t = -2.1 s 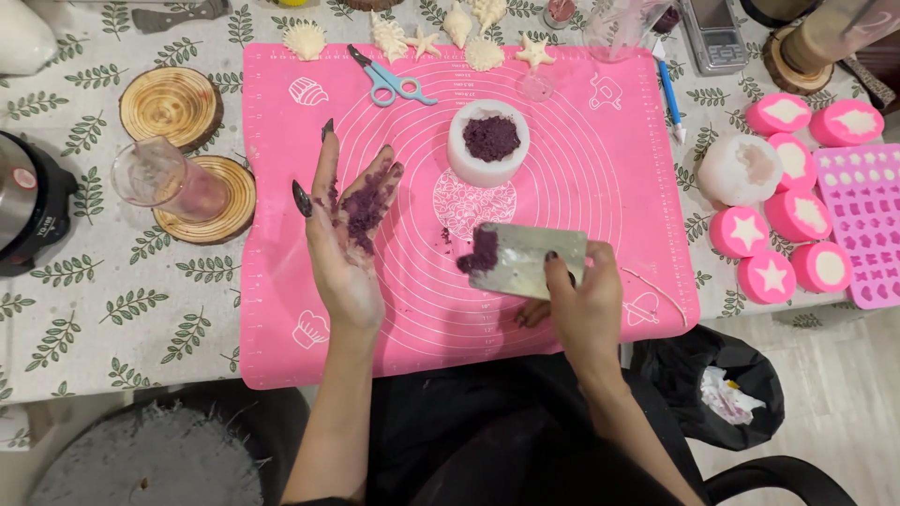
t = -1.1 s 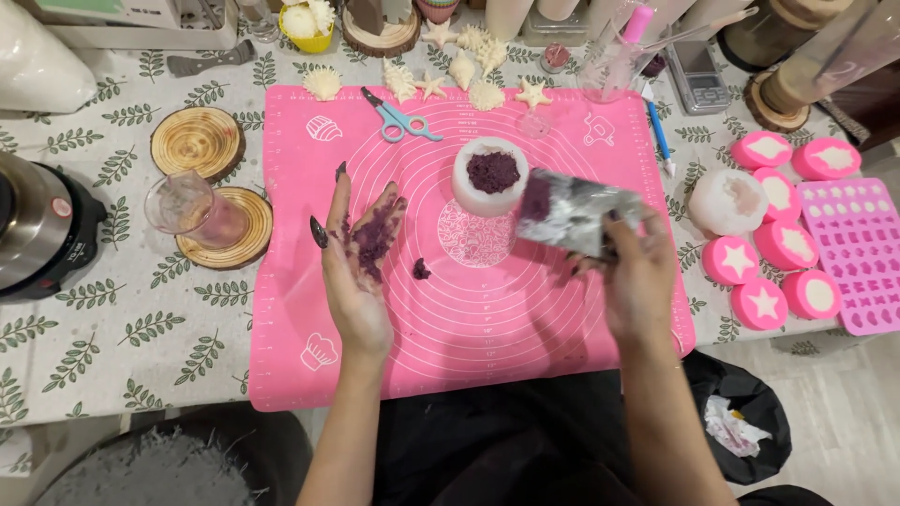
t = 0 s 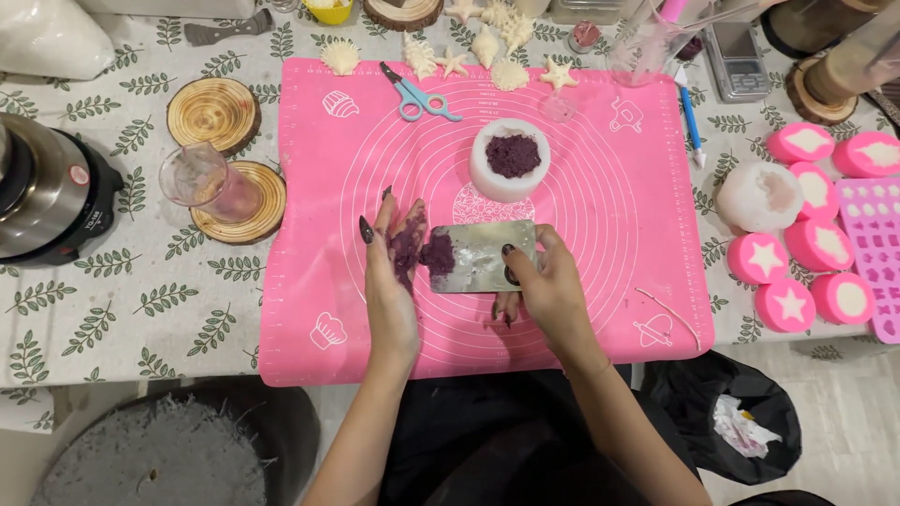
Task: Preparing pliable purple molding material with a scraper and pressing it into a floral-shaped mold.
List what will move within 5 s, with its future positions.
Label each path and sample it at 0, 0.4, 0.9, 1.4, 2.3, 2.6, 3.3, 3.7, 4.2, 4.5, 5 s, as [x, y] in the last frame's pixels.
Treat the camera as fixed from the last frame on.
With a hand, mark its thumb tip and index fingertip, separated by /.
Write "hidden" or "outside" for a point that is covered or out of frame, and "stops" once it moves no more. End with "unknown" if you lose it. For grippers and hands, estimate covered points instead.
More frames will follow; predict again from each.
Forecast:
metal scraper: [482, 257] [540, 258] [581, 257] [585, 261] [592, 262] [598, 225] [583, 114] [580, 111] [586, 104] [590, 110] [596, 109]
lump of purple molding material: [439, 254] [498, 245] [525, 239] [520, 243] [528, 240] [530, 204] [517, 118] [513, 117] [516, 117] [519, 121] [523, 130]
crumbly purple molding material: [405, 249] [474, 230] [479, 215] hidden hidden hidden hidden hidden hidden hidden hidden
left hand: [373, 233]/[392, 196] [439, 210]/[466, 160] [445, 205]/[459, 156] [549, 263]/[511, 186] [556, 255]/[523, 177] [556, 217]/[528, 136] [523, 147]/[504, 53] [520, 134]/[501, 46] [536, 128]/[512, 39] [529, 122]/[507, 44] [511, 112]/[490, 38]
right hand: [507, 251]/[509, 245] [569, 258]/[563, 245] [605, 258]/[601, 243] [603, 262]/[601, 247] [613, 264]/[611, 250] [616, 229]/[612, 212] [607, 124]/[603, 111] [605, 121]/[600, 108] [605, 110]/[598, 103] [609, 118]/[604, 109] [612, 112]/[608, 100]

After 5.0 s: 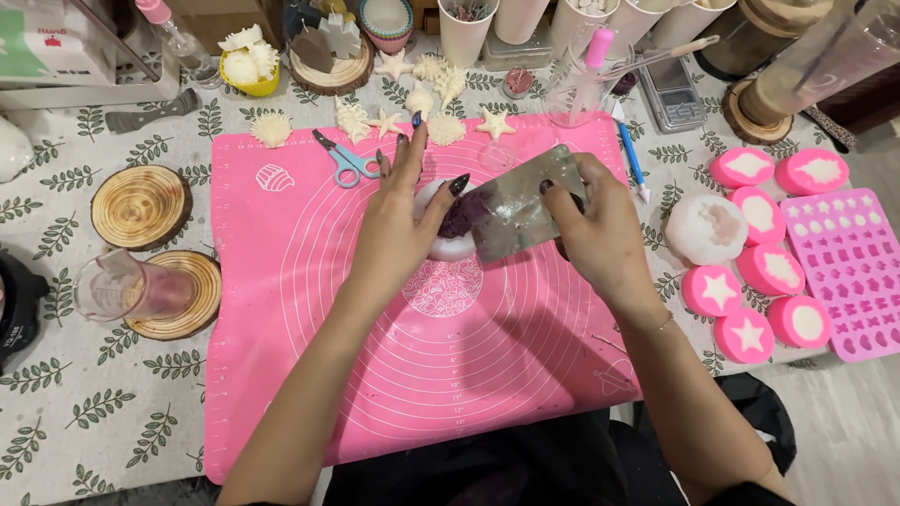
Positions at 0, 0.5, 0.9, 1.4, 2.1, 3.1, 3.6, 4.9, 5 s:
metal scraper: [526, 204] [604, 214] [545, 264] [510, 251] stops
lump of purple molding material: [463, 215] [448, 216] [448, 216] [433, 222] [440, 222] stops
crumbly purple molding material: hidden hidden [395, 179] [358, 192] [361, 189] [356, 195] [369, 195] stops
left hand: [452, 191]/[419, 123] [417, 177]/[405, 125] [385, 168]/[402, 139] [333, 169]/[355, 141] [334, 171]/[357, 140] [324, 175]/[355, 139] [333, 173]/[366, 138] stops
right hand: [550, 188]/[546, 173] [632, 197]/[631, 180] [563, 239]/[577, 225] [440, 241]/[418, 202] [448, 276]/[436, 224] [434, 244]/[418, 209] [442, 286]/[443, 230] [465, 276]/[453, 225] [465, 280]/[454, 235]

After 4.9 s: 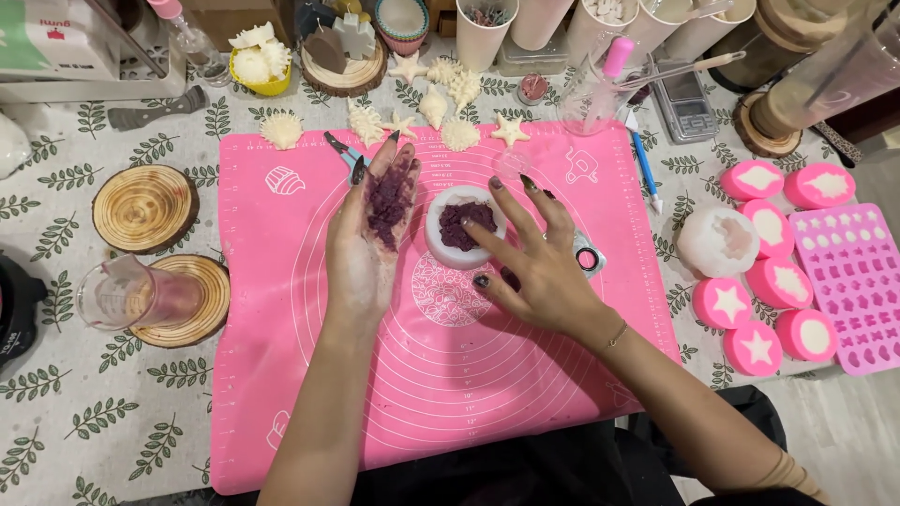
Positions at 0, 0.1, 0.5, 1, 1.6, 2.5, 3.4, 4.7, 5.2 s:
left hand: [357, 180]/[389, 145] [356, 179]/[388, 144] [357, 180]/[389, 144] [357, 179]/[389, 143] [358, 180]/[390, 146] [356, 182]/[386, 146] [347, 181]/[378, 147] [342, 184]/[373, 148] [338, 184]/[371, 144]
right hand: [482, 281]/[471, 230] [482, 286]/[471, 240] [507, 268]/[485, 235] [506, 270]/[484, 244] [520, 248]/[489, 225] [536, 224]/[502, 222] [514, 235]/[483, 214] [495, 229]/[464, 207] [508, 226]/[476, 203]

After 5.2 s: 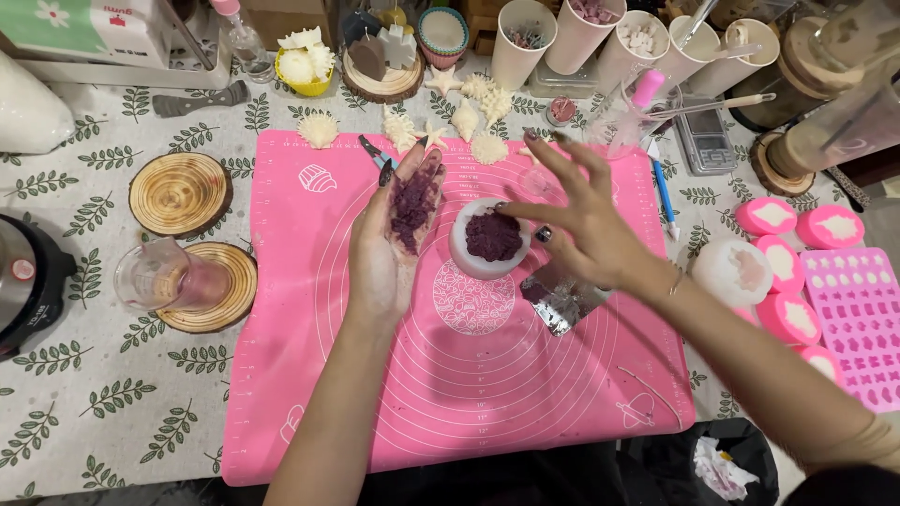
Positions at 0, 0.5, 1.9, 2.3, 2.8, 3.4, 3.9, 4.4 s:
right hand: [541, 238]/[511, 214] [483, 276]/[486, 238] [473, 284]/[491, 240] [472, 282]/[483, 242] [484, 269]/[506, 224] [462, 251]/[476, 219] [474, 265]/[487, 225] [491, 281]/[491, 249]

